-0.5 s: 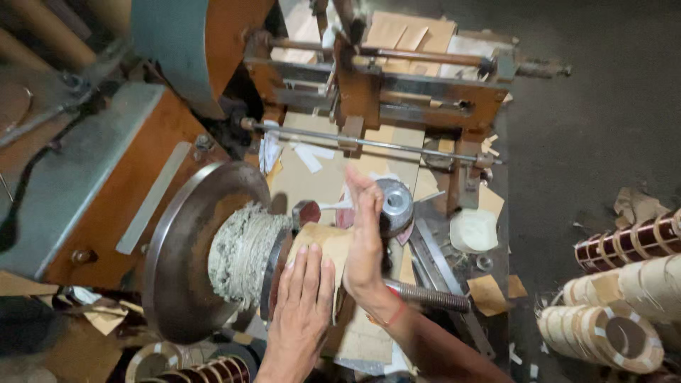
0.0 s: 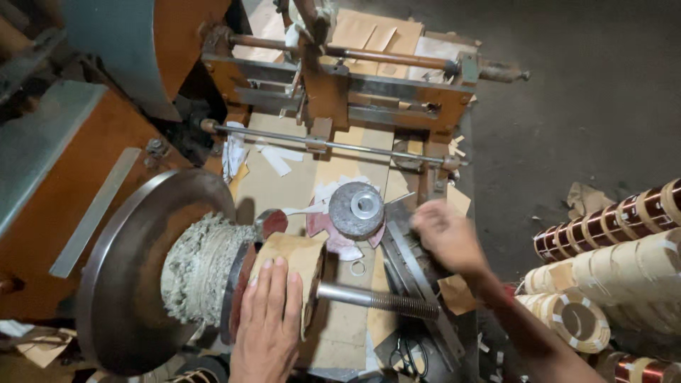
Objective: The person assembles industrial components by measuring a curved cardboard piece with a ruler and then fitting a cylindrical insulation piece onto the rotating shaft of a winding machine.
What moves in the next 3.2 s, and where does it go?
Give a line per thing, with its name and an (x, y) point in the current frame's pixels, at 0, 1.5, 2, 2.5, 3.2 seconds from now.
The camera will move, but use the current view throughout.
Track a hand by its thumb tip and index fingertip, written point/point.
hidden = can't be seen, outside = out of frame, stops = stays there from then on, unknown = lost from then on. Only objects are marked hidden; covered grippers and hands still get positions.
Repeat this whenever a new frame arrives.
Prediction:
red notched disc: (338, 229) (338, 229) (350, 219) (363, 204) (401, 247)
right hand: (418, 223)/(420, 216) (367, 247)/(359, 229) (380, 247)/(344, 234) (376, 182)/(367, 187) (437, 218)/(415, 213)

